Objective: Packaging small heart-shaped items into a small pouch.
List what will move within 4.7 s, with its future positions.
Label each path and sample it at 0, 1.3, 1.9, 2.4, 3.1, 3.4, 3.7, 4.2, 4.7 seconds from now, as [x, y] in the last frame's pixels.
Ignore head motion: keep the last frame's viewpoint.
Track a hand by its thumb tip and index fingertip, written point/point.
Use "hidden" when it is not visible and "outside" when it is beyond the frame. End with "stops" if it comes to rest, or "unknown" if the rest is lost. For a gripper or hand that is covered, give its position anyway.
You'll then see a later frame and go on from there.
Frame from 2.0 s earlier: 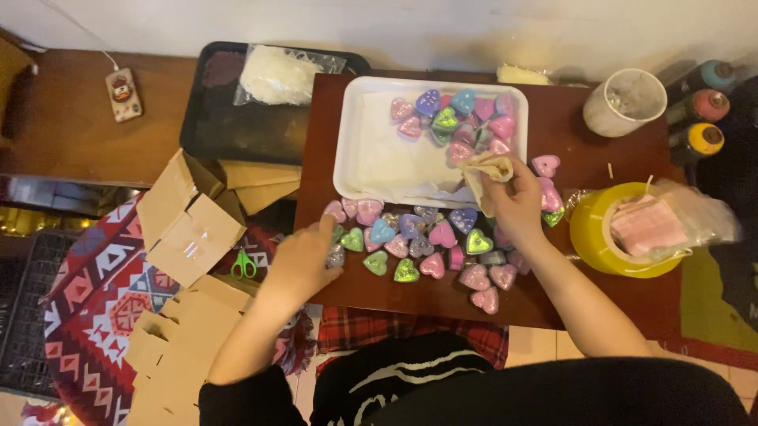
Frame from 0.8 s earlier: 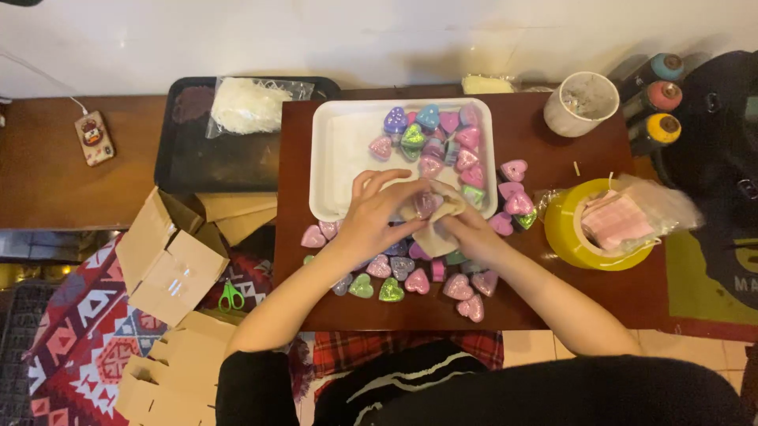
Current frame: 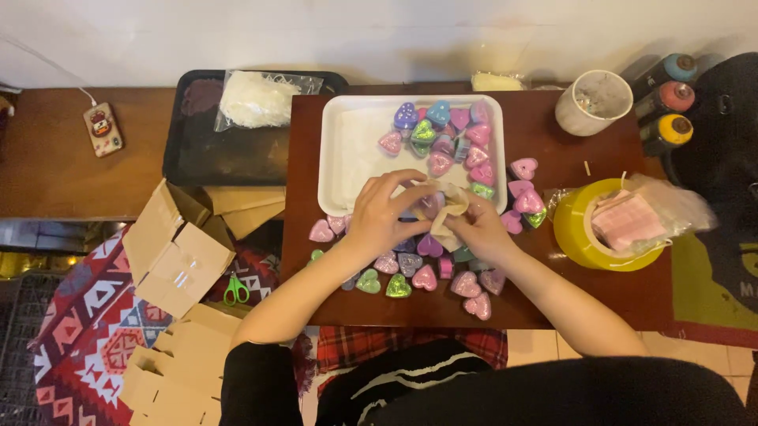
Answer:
beige wiping tissue: [450, 213] [443, 194] [454, 182] [462, 188] [492, 161] [641, 136] [614, 133] [559, 148] [475, 183]
pale pink heart: [431, 204] [341, 303] stops
pale pink heart: [390, 143] [390, 143] [397, 172] [441, 187] [465, 164] [497, 193] [522, 216] [556, 246] [556, 246]
shiny green heart: [423, 133] [423, 133] [423, 133] [423, 133] [423, 133] [423, 133] [423, 133] [434, 131] [455, 188]
left hand: [434, 228]/[435, 191] [353, 216]/[342, 183] [412, 184]/[410, 136] [441, 214]/[446, 170] [472, 189]/[468, 141] [536, 251]/[550, 211] [550, 259]/[557, 217] [433, 145]/[438, 106] [459, 206]/[464, 162]
right hand: [445, 219]/[440, 201] [451, 200]/[448, 183] [462, 188]/[462, 165] [459, 190]/[448, 181] [497, 168]/[488, 156] [637, 139]/[640, 128] [616, 131]/[618, 121] [567, 150]/[567, 139] [479, 198]/[476, 167]

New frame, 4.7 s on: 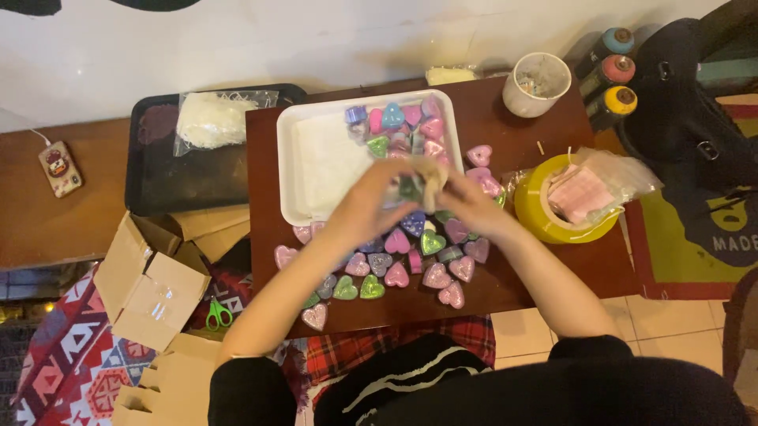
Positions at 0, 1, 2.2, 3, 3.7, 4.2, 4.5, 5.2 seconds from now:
beige wiping tissue: [431, 180] [438, 179] [456, 146] [455, 159] [551, 122] [580, 116] [560, 119] [435, 200]
shiny green heart: [409, 187] [368, 224] [365, 240] stops
shiny green heart: [378, 147] [378, 147] [381, 152] [433, 186] [478, 146] [510, 173] stops
light blue heart: [392, 116] [392, 116] [392, 116] [392, 116] [392, 116] [392, 116] [403, 116] [415, 210]
left hand: [413, 204]/[410, 161] [378, 241]/[371, 202] [382, 167]/[386, 121] [434, 204]/[441, 162] [487, 162]/[482, 108] [503, 154]/[507, 119] [408, 129]/[410, 101] [416, 230]/[425, 190]
right hand: [436, 193]/[429, 164] [440, 189]/[432, 174] [463, 158]/[457, 148] [455, 171]/[438, 166] [538, 128]/[535, 117] [578, 127]/[573, 109] [554, 129]/[550, 113] [429, 218]/[423, 181]

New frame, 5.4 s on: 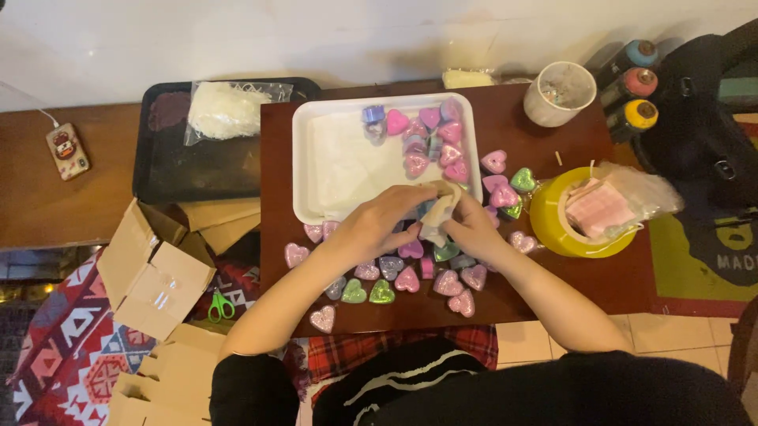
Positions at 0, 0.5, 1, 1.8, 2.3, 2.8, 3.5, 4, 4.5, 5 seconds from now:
beige wiping tissue: [439, 209] [437, 209] [448, 194] [442, 189] [450, 184] [447, 212] [447, 206] [449, 226] [453, 204] [440, 203]
light blue heart: [424, 209] [420, 214] [299, 244] [297, 237] stops
dotted indigo heart: [373, 115] [373, 115] [373, 115] [373, 115] [380, 109] [425, 216] [420, 232] [390, 216] [347, 191] [272, 253]
left hand: [419, 230]/[433, 190] [414, 232]/[430, 193] [313, 243]/[285, 211] [305, 171]/[292, 153] [386, 119]/[366, 77] [421, 238]/[428, 194] [420, 247]/[435, 203] [418, 249]/[451, 211] [359, 212]/[352, 161] [285, 259]/[261, 224]
right hand: [441, 226]/[434, 185] [444, 219]/[433, 197] [454, 202]/[445, 187] [448, 200]/[443, 185] [449, 197]/[449, 181] [439, 230]/[428, 214] [438, 226]/[429, 225] [435, 229]/[426, 204] [440, 220]/[421, 199] [427, 211]/[417, 196]

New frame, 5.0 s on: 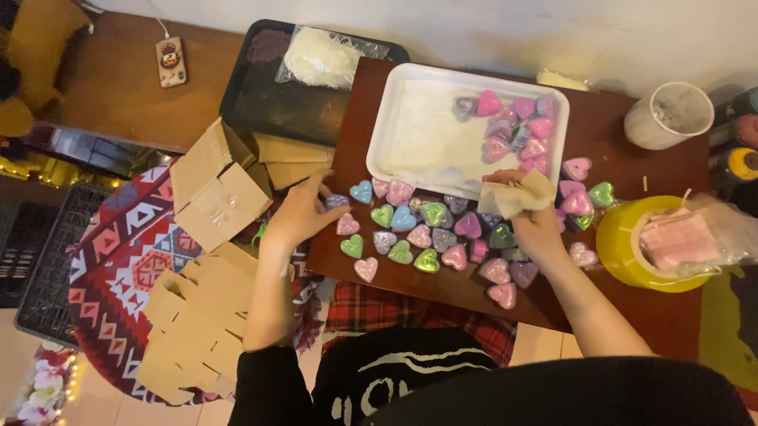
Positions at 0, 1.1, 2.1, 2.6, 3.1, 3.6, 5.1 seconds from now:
beige wiping tissue: [518, 194] [562, 175] [539, 172] [520, 197] [518, 203] [528, 196] [556, 174]
pale pink heart: [366, 269] [392, 263] [395, 268] stops
dotted indigo heart: [336, 202] [359, 209] [367, 209] stops
silvery green heart: [464, 108] [464, 108] [480, 137] [495, 193] [506, 204] [510, 203] hidden
pale pink heart: [347, 224] [370, 229] [383, 233] stops
left hand: [347, 211]/[331, 172] [422, 264]/[385, 211] [480, 161]/[493, 108] [507, 209]/[523, 167] [507, 219]/[532, 179] [508, 220]/[533, 181] [393, 192]/[382, 138]
right hand: [501, 199]/[494, 182] [541, 177]/[540, 157] [544, 184]/[552, 147] [494, 215]/[488, 202] [499, 218]/[506, 176] [510, 212]/[509, 199] [559, 184]/[533, 162]

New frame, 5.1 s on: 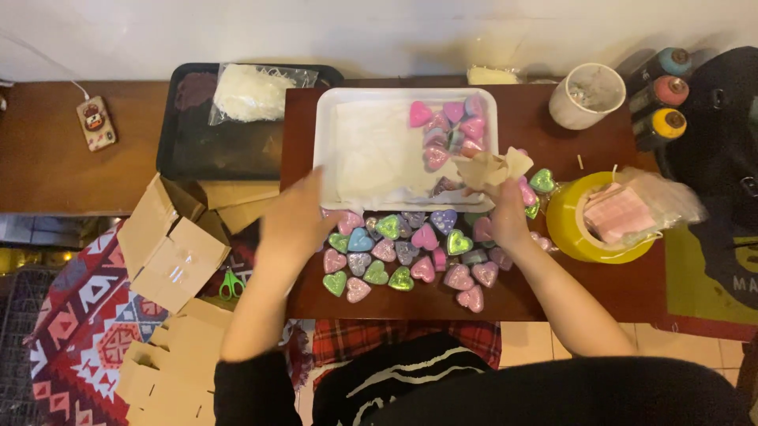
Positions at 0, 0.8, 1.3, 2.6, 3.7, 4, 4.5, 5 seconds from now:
beige wiping tissue: [491, 169] [476, 169] [471, 192] [588, 208] [496, 170] [461, 221] [472, 212] [478, 210]
shiny pink heart: [435, 156] [427, 154] [453, 208] [519, 266] [508, 277] stops
dark mauve heart: [444, 186] [444, 186] [444, 186] [444, 186] [445, 179] [448, 216] [447, 223] [372, 224]
left hand: [342, 215]/[319, 165] [433, 164]/[430, 111] [453, 224]/[462, 184] [505, 270]/[537, 252] [438, 205]/[443, 171] [440, 235]/[448, 194] [447, 244]/[451, 202] [378, 246]/[370, 212]
right hand: [495, 179]/[469, 161] [501, 170]/[482, 150] [470, 193]/[449, 191] [589, 202]/[580, 196] [507, 171]/[493, 151] [456, 234]/[443, 195] [464, 222]/[450, 205] [465, 213]/[465, 204]

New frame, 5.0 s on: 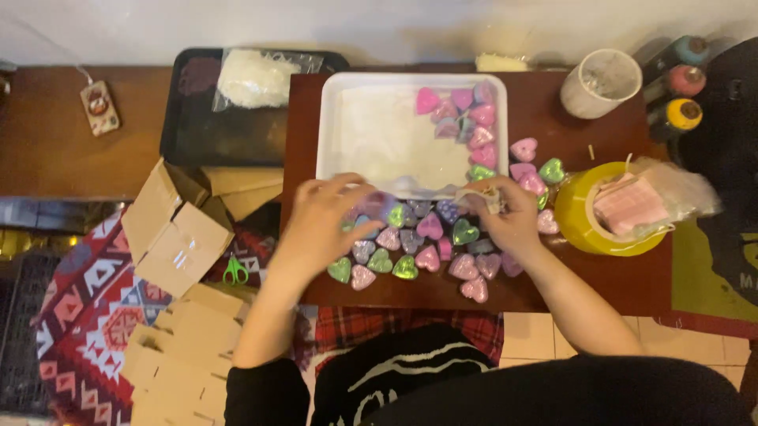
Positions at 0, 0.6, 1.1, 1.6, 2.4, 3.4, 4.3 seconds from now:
beige wiping tissue: [483, 198] [473, 194] [474, 191] [494, 172] [466, 206] [472, 207] [514, 201]
dark mauve heart: [374, 207] [325, 245] [335, 250] [335, 250] hidden hidden hidden
hot pink heart: [426, 101] [426, 101] [426, 101] [431, 102] [452, 202] [455, 212] [399, 246]
left hand: [380, 230]/[372, 195] [329, 262]/[319, 232] [342, 191]/[320, 166] [427, 116]/[435, 77] [450, 223]/[457, 178] [447, 230]/[457, 204] [400, 245]/[393, 202]
right hand: [470, 200]/[470, 191] [460, 196]/[462, 186] [467, 193]/[467, 183] [510, 174]/[491, 142] [478, 197]/[450, 180] [465, 208]/[455, 201] [514, 193]/[522, 150]

